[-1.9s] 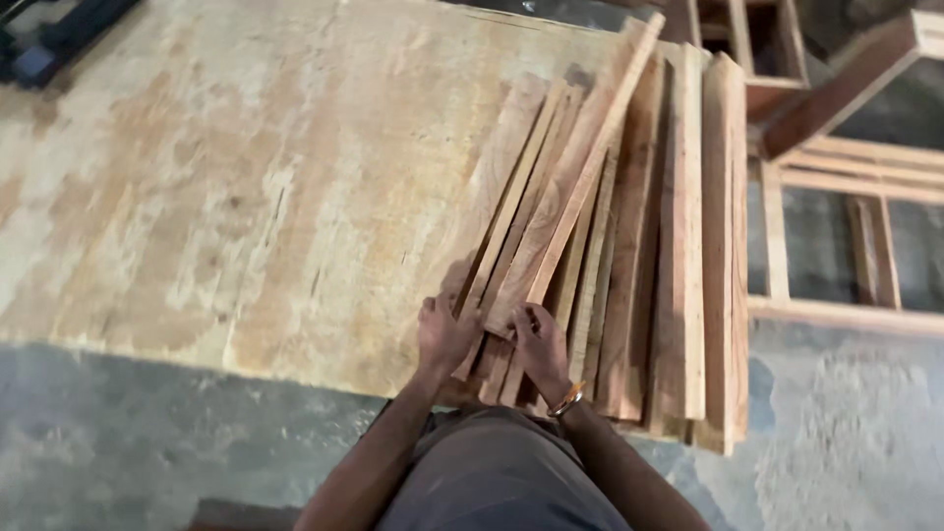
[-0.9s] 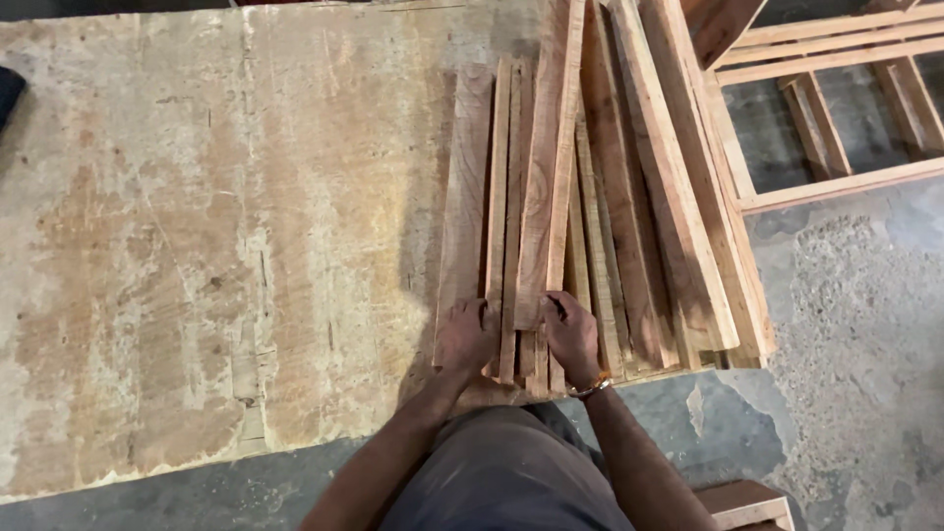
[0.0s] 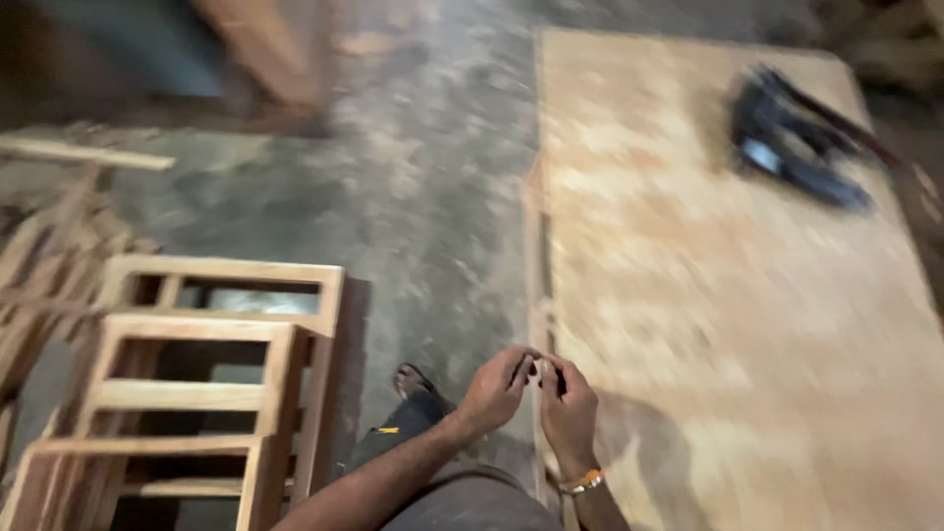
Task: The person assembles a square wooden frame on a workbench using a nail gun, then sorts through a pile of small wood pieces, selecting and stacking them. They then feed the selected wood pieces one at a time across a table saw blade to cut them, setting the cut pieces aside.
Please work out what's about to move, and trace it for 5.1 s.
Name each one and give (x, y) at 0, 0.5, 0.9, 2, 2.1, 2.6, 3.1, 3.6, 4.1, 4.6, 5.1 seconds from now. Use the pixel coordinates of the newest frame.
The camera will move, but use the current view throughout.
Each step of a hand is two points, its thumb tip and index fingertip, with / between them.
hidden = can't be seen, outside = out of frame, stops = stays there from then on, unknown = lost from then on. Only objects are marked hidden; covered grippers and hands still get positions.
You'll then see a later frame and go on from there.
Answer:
left hand: (528, 361)/(535, 355) (344, 177)/(349, 176) (302, 51)/(305, 54) outside outside outside outside outside outside outside outside
right hand: (546, 366)/(546, 357) (369, 181)/(368, 180) (312, 44)/(312, 50) outside outside outside outside outside outside outside outside

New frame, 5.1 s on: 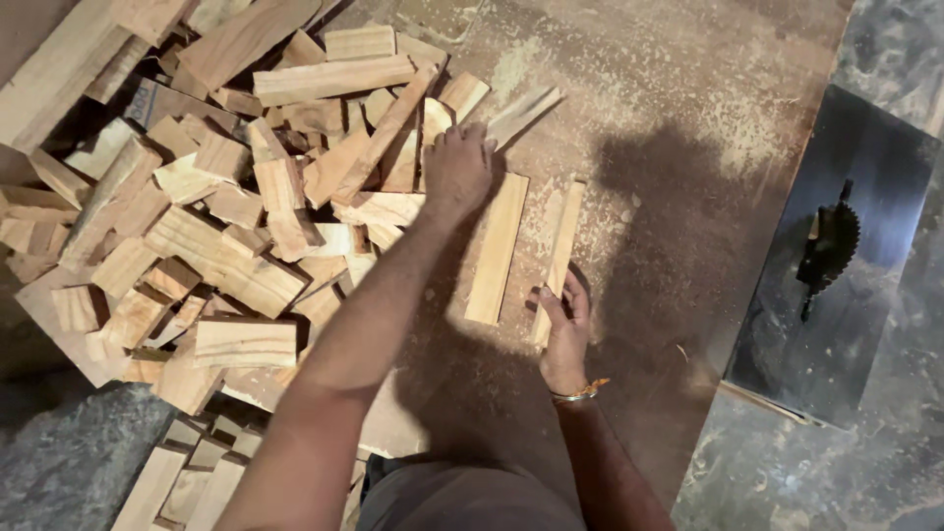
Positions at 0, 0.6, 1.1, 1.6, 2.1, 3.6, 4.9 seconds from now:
rough-ended wood strip: (559, 263) (543, 256) (550, 267) (534, 262) (524, 273) (532, 278) (532, 266)
long reddish wood slat: (386, 131) (414, 99) (470, 168) stops
short whitish wood slat: (381, 208) (381, 208) (381, 208) (422, 275) (428, 283) stops
short pale wood block: hidden hidden hidden hidden (325, 270) (447, 287) (315, 400)
small orange wood block: (306, 364) (306, 364) (306, 364) (306, 364) (306, 364) (306, 364) (392, 351)
left hand: (493, 150)/(480, 130) (412, 143)/(399, 150) (357, 99)/(350, 89) (430, 235)/(425, 234) (329, 252)/(318, 249) (451, 305)/(449, 283) (329, 417)/(312, 396)
right hand: (545, 293)/(559, 271) (532, 289)/(545, 265) (538, 300)/(552, 276) (524, 295)/(538, 270) (514, 293)/(528, 267) (514, 301)/(533, 282) (382, 377)/(397, 337)

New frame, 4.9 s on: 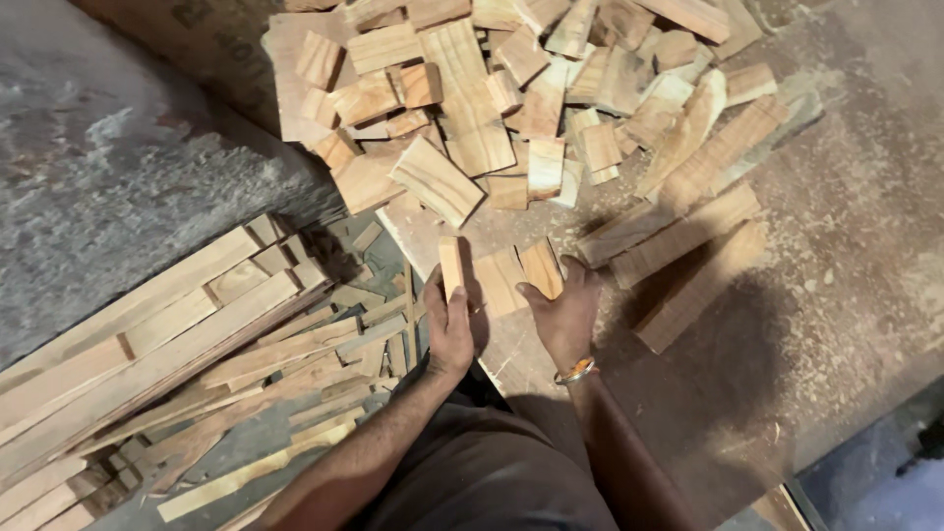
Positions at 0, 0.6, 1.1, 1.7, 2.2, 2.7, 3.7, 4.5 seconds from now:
rough-ended wood strip: (702, 288) (702, 288) (702, 288) (702, 288) (702, 288) (702, 288) (702, 288) (724, 261)
short pale wood block: (451, 268) (514, 244) (510, 241) (517, 255) (515, 246) (521, 241) (672, 241) (720, 264)
small orange wood block: (541, 268) (534, 242) hidden hidden hidden (540, 244) (549, 250) (549, 250)
wide grained wood plank: (466, 97) (466, 97) (466, 97) (466, 97) (466, 97) (500, 49) (535, 141) (535, 141)
reddish-brown wood strip: outside outside outside outside outside outside outside (737, 222)
left hand: (458, 290)/(447, 264) (528, 263)/(511, 236) (532, 259)/(516, 235) (538, 259)/(502, 238) (534, 259)/(504, 235) (543, 260)/(507, 231) outside (693, 247)/(699, 217)
right hand: (520, 285)/(560, 259) (539, 278)/(542, 258) (503, 189)/(504, 169) (378, 59)/(356, 43) (377, 73)/(350, 55) (506, 97)/(540, 51) (666, 246)/(689, 225) (732, 254)/(750, 244)

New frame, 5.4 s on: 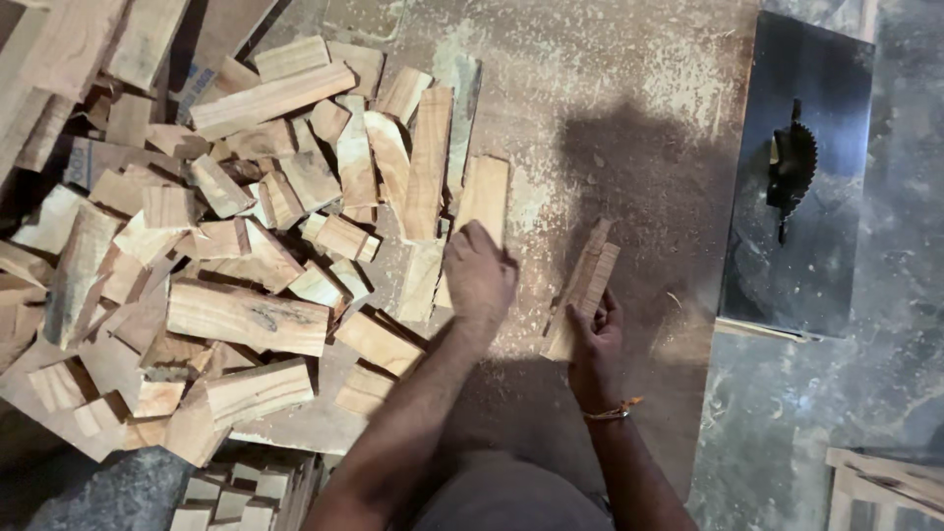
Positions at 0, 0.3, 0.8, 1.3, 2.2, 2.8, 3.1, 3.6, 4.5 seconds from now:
rough-ended wood strip: (578, 288) (567, 286) (623, 344) (793, 436) outside outside outside outside outside
pale wood strip: (454, 254) (458, 239) (565, 326) (786, 446) outside outside outside outside outside
short pale wood block: (592, 292) (584, 300) (639, 374) (823, 467) outside outside outside outside outside
reddish-brown wood strip: (481, 218) (484, 211) (573, 304) (787, 445) outside outside outside outside outside
left hand: (509, 262)/(469, 223) (494, 242)/(465, 213) (573, 345)/(557, 300) (804, 467)/(796, 439) outside outside outside outside outside
right hand: (572, 308)/(594, 283) (565, 315)/(587, 288) (622, 382)/(653, 352) (810, 476)/(828, 444) outside outside outside outside outside

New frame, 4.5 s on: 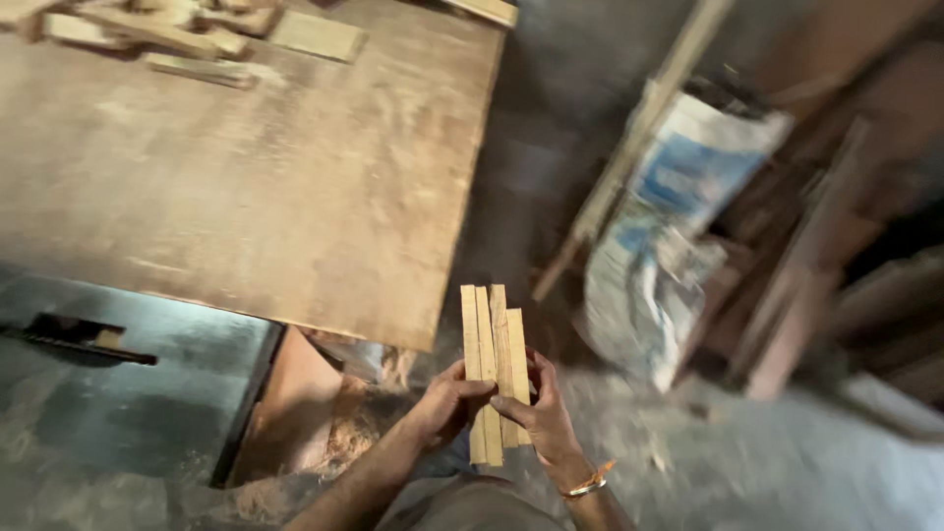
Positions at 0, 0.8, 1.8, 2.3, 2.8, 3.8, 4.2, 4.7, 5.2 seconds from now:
rough-ended wood strip: (501, 361) (401, 193) (375, 186) (378, 215) (355, 219) (307, 306) (320, 283) (303, 291) (305, 284)
pale wood strip: (488, 375) (379, 195) (374, 171) stops
short pale wood block: (518, 372) (411, 181) (381, 168) (376, 196) (350, 202) (278, 283) (300, 269) (286, 279) (288, 286)
reddish-brown wood strip: (474, 375) (359, 198) (391, 140) stops
left hand: (489, 383)/(497, 361) (390, 197)/(378, 202) (349, 185)/(322, 209) (351, 223)/(333, 246) (330, 234)/(317, 262) (305, 343)/(294, 354) (319, 321)/(278, 318) (312, 323)/(274, 320) (326, 317)/(277, 311)
right hand: (496, 400)/(519, 350) (413, 209)/(410, 175) outside outside unknown

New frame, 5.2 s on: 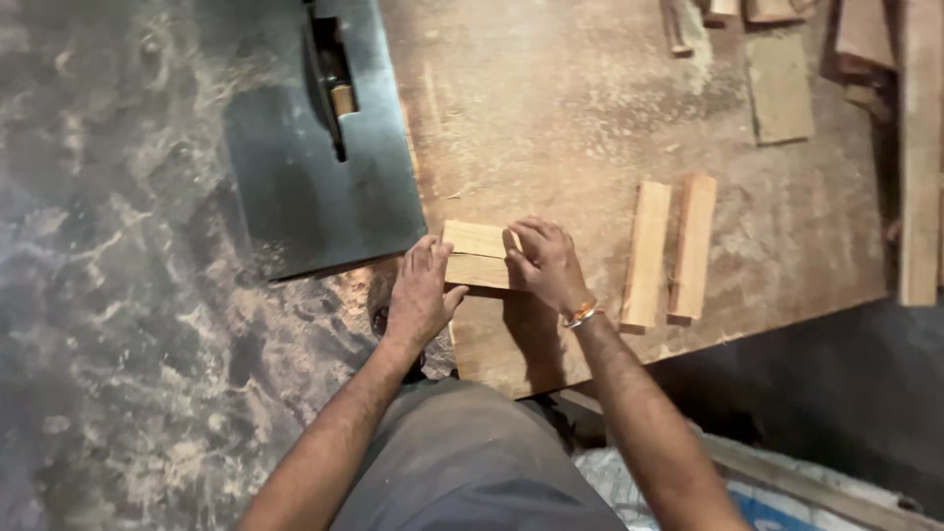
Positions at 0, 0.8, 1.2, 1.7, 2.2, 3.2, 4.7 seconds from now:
rough-ended wood strip: (490, 271) (474, 288) stops
pale wood strip: (645, 255) (563, 229) (396, 228) (366, 196) (370, 195) (377, 205) (335, 159)
short pale wood block: (479, 239) (480, 249) (501, 253) (402, 244) (372, 238) (350, 246) (309, 196)
left hand: (465, 291)/(449, 244) (524, 304)/(506, 247) (369, 289)/(345, 248) (324, 247)/(282, 205) (320, 253)/(297, 242) (319, 250)/(305, 244) (285, 223)/(271, 158)
right hand: (522, 250)/(524, 227) (545, 266)/(550, 234) (527, 276)/(537, 240) (400, 262)/(398, 261) (365, 252)/(365, 261) (363, 264)/(340, 212) (393, 162)/(381, 134)

